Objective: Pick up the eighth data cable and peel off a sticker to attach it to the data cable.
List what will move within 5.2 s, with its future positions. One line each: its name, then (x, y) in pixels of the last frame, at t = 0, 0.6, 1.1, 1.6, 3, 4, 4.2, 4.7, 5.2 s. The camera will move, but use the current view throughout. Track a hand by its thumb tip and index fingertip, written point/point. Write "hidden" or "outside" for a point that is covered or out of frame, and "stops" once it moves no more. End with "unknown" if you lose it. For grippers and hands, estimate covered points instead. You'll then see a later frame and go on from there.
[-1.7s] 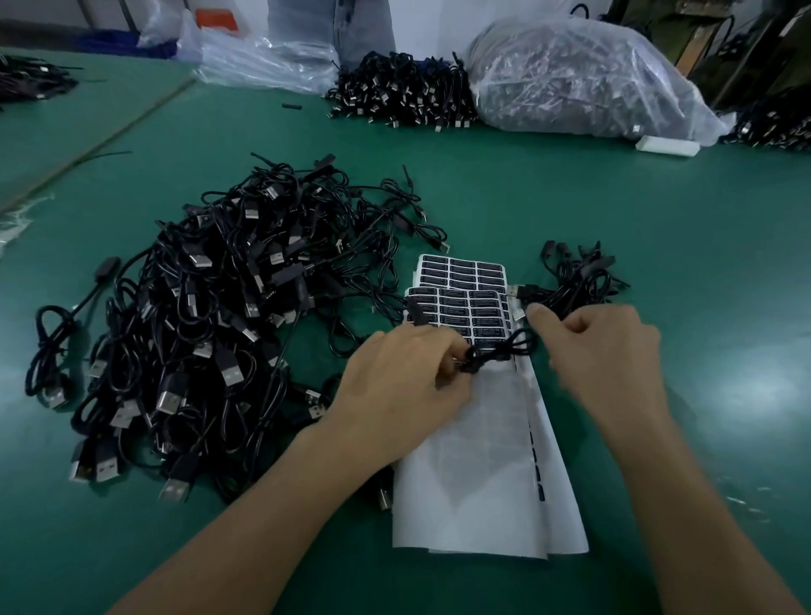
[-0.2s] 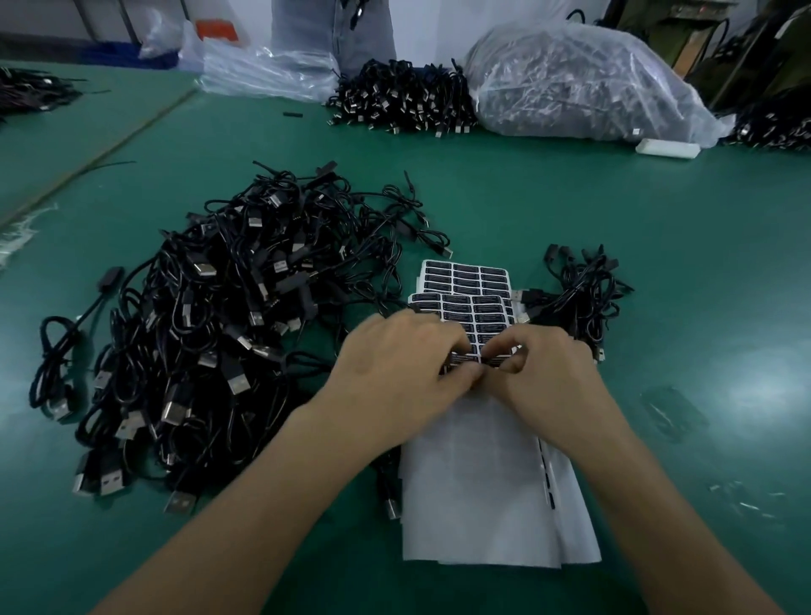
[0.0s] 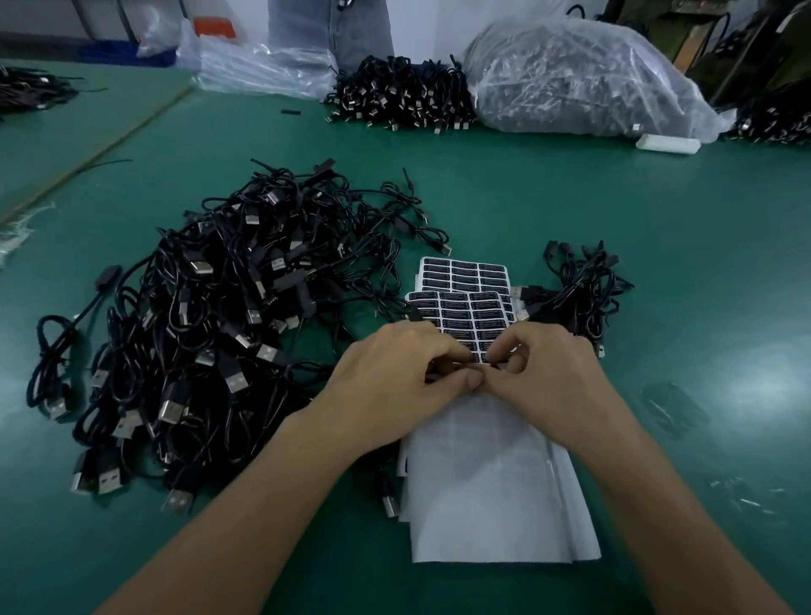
black coiled USB data cable: (444, 368) (440, 305) (423, 296) (431, 310) (428, 309) (382, 290) (385, 289) (398, 297) (407, 300)
white backing sheet with black stickers: (487, 434) (479, 427) (489, 416) (483, 417) (474, 423) (470, 448) stops
small black label sticker: (454, 369) (454, 369) (454, 369) (454, 369) hidden (445, 341) (448, 344) (451, 330) (455, 342)
left hand: (482, 370)/(478, 360) (440, 323)/(440, 331) (424, 310)/(426, 342) (485, 374)/(445, 352) (449, 358)/(411, 351) (441, 340)/(387, 326) (434, 331)/(388, 326) (443, 350)/(399, 334) (446, 360)/(407, 339)
right hand: (468, 368)/(488, 364) (468, 376)/(507, 346) (480, 356)/(486, 368) (479, 353)/(475, 373) (469, 354)/(496, 391) (443, 350)/(457, 347) (451, 344)/(455, 350) (456, 330)/(452, 341) (457, 337)/(457, 350)

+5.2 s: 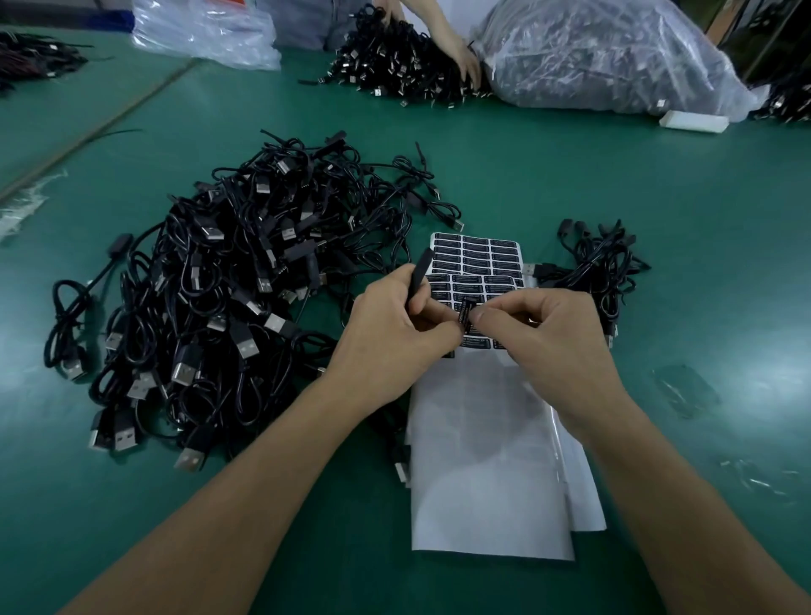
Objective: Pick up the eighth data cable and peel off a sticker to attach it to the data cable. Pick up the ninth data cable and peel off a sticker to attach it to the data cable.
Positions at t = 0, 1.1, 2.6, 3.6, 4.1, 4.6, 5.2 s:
black coiled USB data cable: (419, 271) (470, 290) (469, 303) (469, 300) (470, 312) (403, 200) (437, 347)
small black label sticker: (468, 314) (478, 290) (472, 299) (472, 298) (471, 311) (403, 194) (344, 190)
left hand: (458, 333)/(419, 311) (458, 308)/(476, 287) (471, 329)/(482, 297) (459, 317)/(473, 308) (468, 324)/(472, 319) (414, 200)/(424, 209) (294, 130)/(336, 162)
right hand: (469, 311)/(469, 323) (478, 292)/(479, 301) (479, 295)/(477, 306) (471, 298)/(475, 309) (473, 288)/(472, 291) (382, 377)/(392, 313) (434, 303)/(410, 308)

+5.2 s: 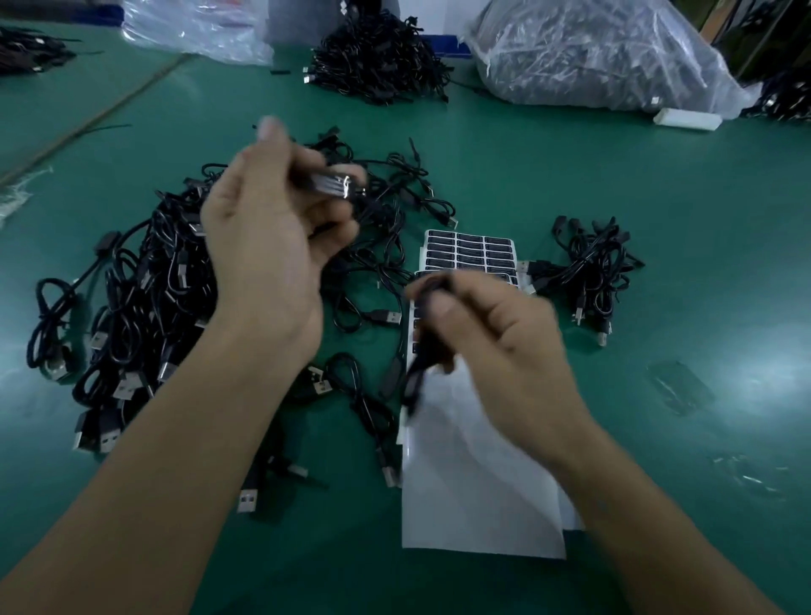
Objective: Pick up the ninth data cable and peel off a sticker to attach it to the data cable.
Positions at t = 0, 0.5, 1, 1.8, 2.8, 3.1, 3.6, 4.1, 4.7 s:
black coiled USB data cable: (428, 345) (605, 253) hidden hidden hidden hidden hidden hidden hidden
black coiled USB data cable: hidden hidden (402, 283) (431, 284) (449, 316) (457, 315) (441, 288) (433, 306) (426, 310)
white backing sheet with black stickers: (469, 425) (469, 425) (469, 425) (469, 425) (469, 425) (482, 406) (501, 397) (492, 387) (480, 399)
left hand: (281, 124)/(323, 156) (334, 243)/(346, 244) (373, 281)/(400, 246) (396, 247)/(387, 266) (444, 297)/(446, 319) (434, 309)/(434, 325) (425, 284)/(424, 309) (476, 356)/(428, 328) (470, 356)/(441, 333)
right hand: (425, 301)/(401, 306) (651, 237)/(648, 230) (554, 257)/(536, 267) (460, 307)/(445, 270) (451, 331)/(451, 311) (475, 329)/(507, 293) (487, 318)/(501, 328) (471, 307)/(482, 298) (458, 340)/(476, 326)

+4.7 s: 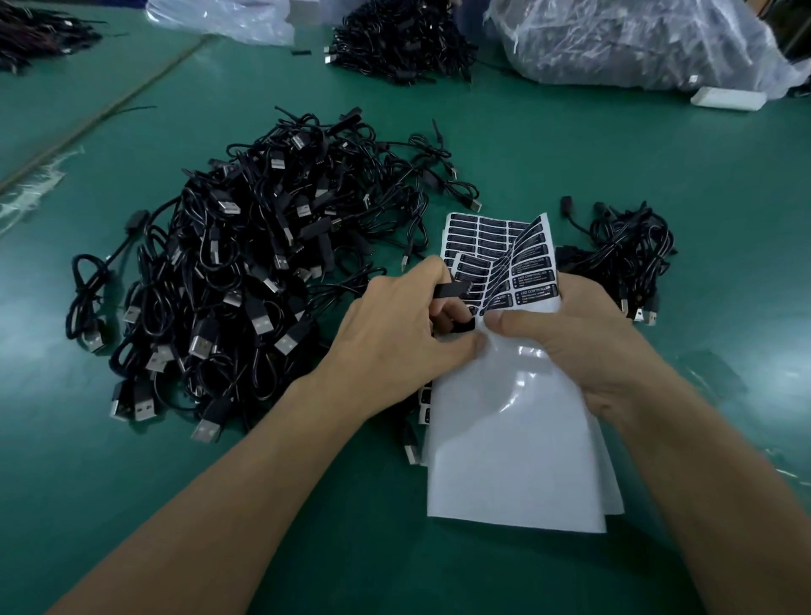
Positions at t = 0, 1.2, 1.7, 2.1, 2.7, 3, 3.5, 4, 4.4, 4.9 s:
black coiled USB data cable: (451, 290) (414, 253) (381, 248) (393, 254) (393, 254) (392, 252) (402, 257) (400, 258) (411, 254) (471, 281)
white backing sheet with black stickers: (509, 378) (518, 373) (495, 395) stops
small black label sticker: (461, 326) (456, 302) (458, 300) (460, 303) (465, 295) (462, 295) (467, 275) (466, 281) (500, 253) (516, 216)
left hand: (495, 339)/(467, 314) (443, 300)/(402, 288) (438, 291)/(386, 281) (449, 297)/(391, 288) (446, 296)/(394, 286) (445, 288)/(395, 284) (460, 300)/(410, 281) (454, 305)/(406, 285) (421, 254)/(428, 282) (463, 296)/(460, 309)
right hand: (481, 324)/(500, 310) (503, 317)/(520, 304) (491, 315)/(527, 277) (459, 311)/(473, 308) (469, 306)/(478, 294) (472, 296)/(477, 299) (472, 282)/(468, 285) (468, 283)/(465, 288) (503, 256)/(499, 262) (478, 273)/(513, 222)

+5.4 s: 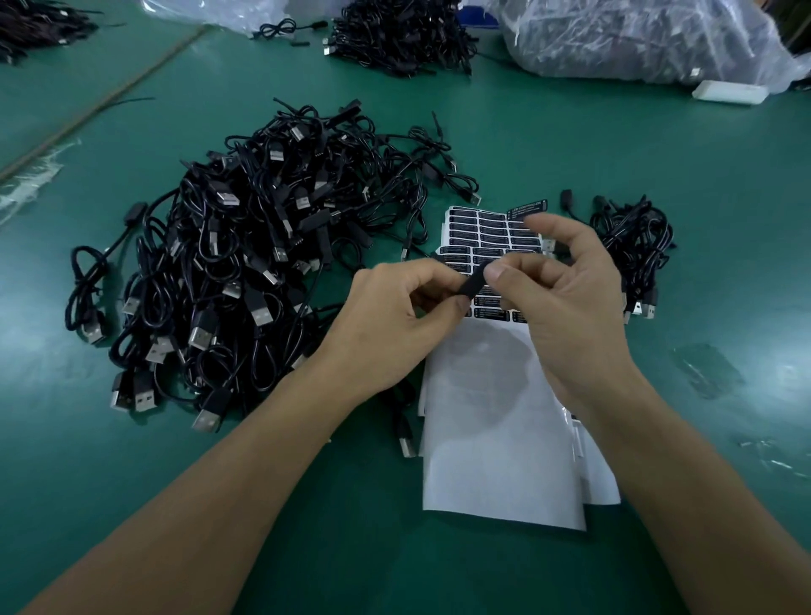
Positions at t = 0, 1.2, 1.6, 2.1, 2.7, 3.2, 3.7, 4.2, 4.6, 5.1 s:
black coiled USB data cable: (475, 281) (465, 277) (465, 277) (465, 278) (465, 278) (466, 279) (466, 274) (465, 271) (459, 293) (450, 221)
small black label sticker: (527, 209) (468, 273) (468, 273) (468, 274) (468, 274) (469, 275) (467, 271) (467, 269) (461, 250) (451, 218)
left hand: (463, 301)/(478, 298) (459, 310)/(467, 281) (463, 310)/(471, 282) (465, 312)/(469, 285) (468, 315)/(473, 287) (471, 317)/(472, 288) (458, 293)/(465, 293) (458, 296)/(462, 294) (468, 304)/(473, 297) (457, 229)/(452, 202)
right hand: (487, 265)/(525, 217) (471, 273)/(465, 279) (472, 274)/(465, 280) (470, 276)/(467, 280) (472, 276)/(470, 280) (475, 278)/(471, 284) (469, 281)/(468, 284) (464, 275)/(482, 274) (458, 262)/(471, 278) (416, 333)/(418, 279)

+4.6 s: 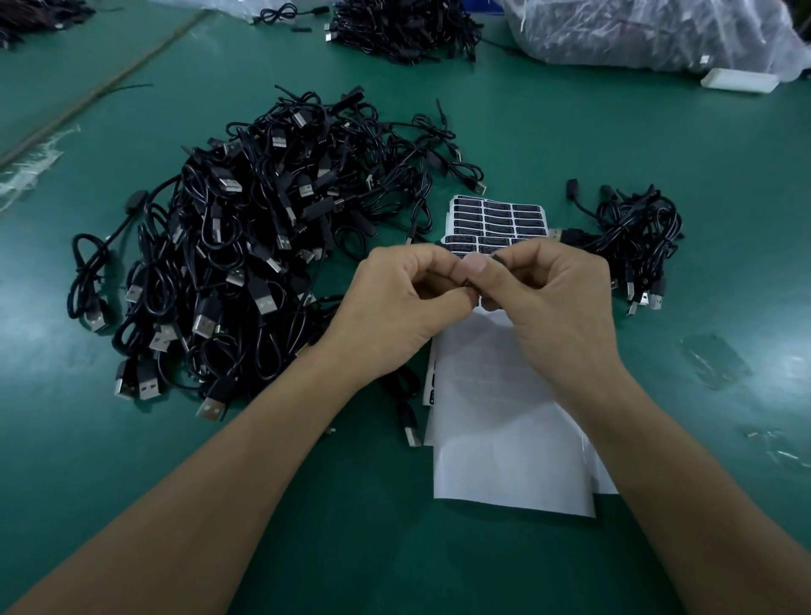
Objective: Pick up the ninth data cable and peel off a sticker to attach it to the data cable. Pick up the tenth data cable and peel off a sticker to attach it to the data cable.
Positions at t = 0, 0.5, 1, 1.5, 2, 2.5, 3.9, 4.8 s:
black coiled USB data cable: (466, 281) (459, 205) (449, 305) (641, 227) (641, 223) hidden hidden hidden
black coiled USB data cable: hidden hidden (392, 276) (392, 276) (405, 275) (495, 285) (401, 192) (443, 234)
white backing sheet with black stickers: (501, 378) (501, 378) (501, 378) (501, 378) (501, 378) (501, 378) (517, 363) (491, 373)
small black label sticker: (468, 237) (460, 203) hidden hidden hidden hidden hidden hidden
left hand: (474, 293)/(479, 286) (465, 215)/(461, 186) (289, 119)/(336, 152) (363, 207)/(382, 221) (404, 274)/(414, 260) (482, 264)/(489, 252) (388, 201)/(433, 224) (487, 297)/(438, 296)
right hand: (465, 250)/(478, 266) (422, 322)/(424, 268) (478, 242)/(458, 237) (666, 157)/(675, 170) (486, 247)/(471, 258) (437, 287)/(426, 226) (489, 300)/(553, 262) (514, 281)/(510, 257)

